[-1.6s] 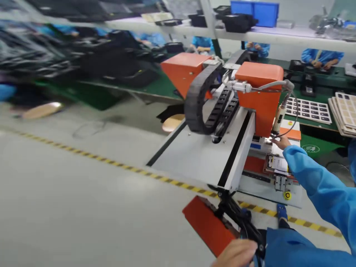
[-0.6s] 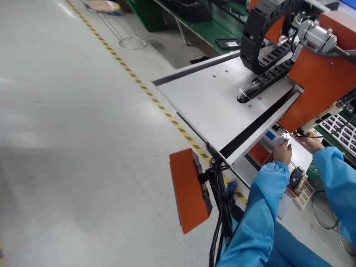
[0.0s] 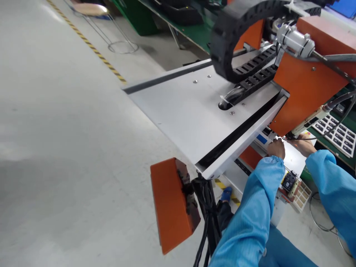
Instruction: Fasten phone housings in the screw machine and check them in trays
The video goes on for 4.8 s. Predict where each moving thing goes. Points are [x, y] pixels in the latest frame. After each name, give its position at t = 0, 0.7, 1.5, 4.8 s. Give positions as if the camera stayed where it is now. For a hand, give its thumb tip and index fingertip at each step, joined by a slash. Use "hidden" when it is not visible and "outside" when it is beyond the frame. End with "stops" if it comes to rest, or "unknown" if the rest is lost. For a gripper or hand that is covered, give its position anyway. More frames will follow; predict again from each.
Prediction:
left hand: [283, 143]/[280, 142] [283, 143]/[280, 143] [291, 184]/[281, 178] unknown
right hand: [285, 141]/[287, 138] [287, 138]/[285, 137] [308, 178]/[305, 171] unknown

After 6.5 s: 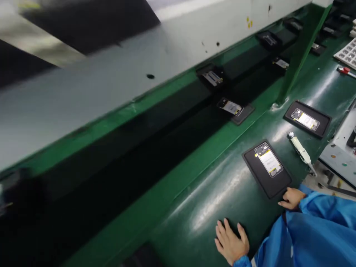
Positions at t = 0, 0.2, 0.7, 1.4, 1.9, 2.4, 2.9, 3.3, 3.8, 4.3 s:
black tray with phone housing: [306, 119] [306, 119] [306, 119] [306, 119] [304, 120] [313, 136] [282, 162] [271, 164] [304, 129] [307, 115]
black tray with phone housing: [267, 169] [267, 169] [267, 169] [267, 169] [267, 169] [267, 169] [273, 179] [266, 183] [297, 144] [299, 123]
black tray with phone housing: [234, 109] [234, 109] [234, 109] [234, 109] [234, 109] [234, 109] [234, 109] [234, 109] [234, 109] [217, 124]
right hand: [281, 205]/[287, 205] [282, 205]/[288, 208] [283, 204]/[287, 205] [335, 174]/[333, 171] [311, 135]/[312, 134] [309, 147]/[307, 149] [304, 170]/[305, 163] [283, 163]/[284, 161] [319, 133]/[318, 129] [327, 108]/[327, 105]

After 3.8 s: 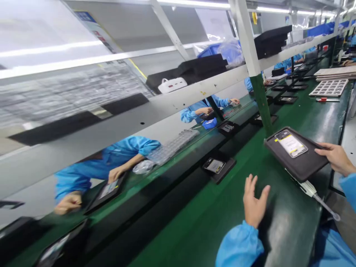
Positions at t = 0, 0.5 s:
black tray with phone housing: [296, 151] [300, 137]
black tray with phone housing: [299, 172] [296, 147]
left hand: [262, 187]/[254, 177] [218, 179]/[219, 177]
right hand: [311, 150]/[311, 146] [313, 124]/[312, 121]

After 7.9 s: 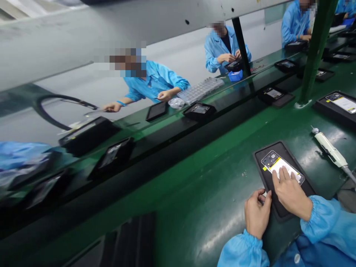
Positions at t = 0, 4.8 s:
left hand: [270, 191]/[268, 192] [295, 147]/[293, 150]

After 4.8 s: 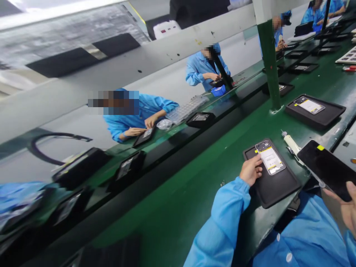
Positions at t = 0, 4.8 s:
left hand: [262, 154]/[262, 157] [263, 197]/[253, 182]

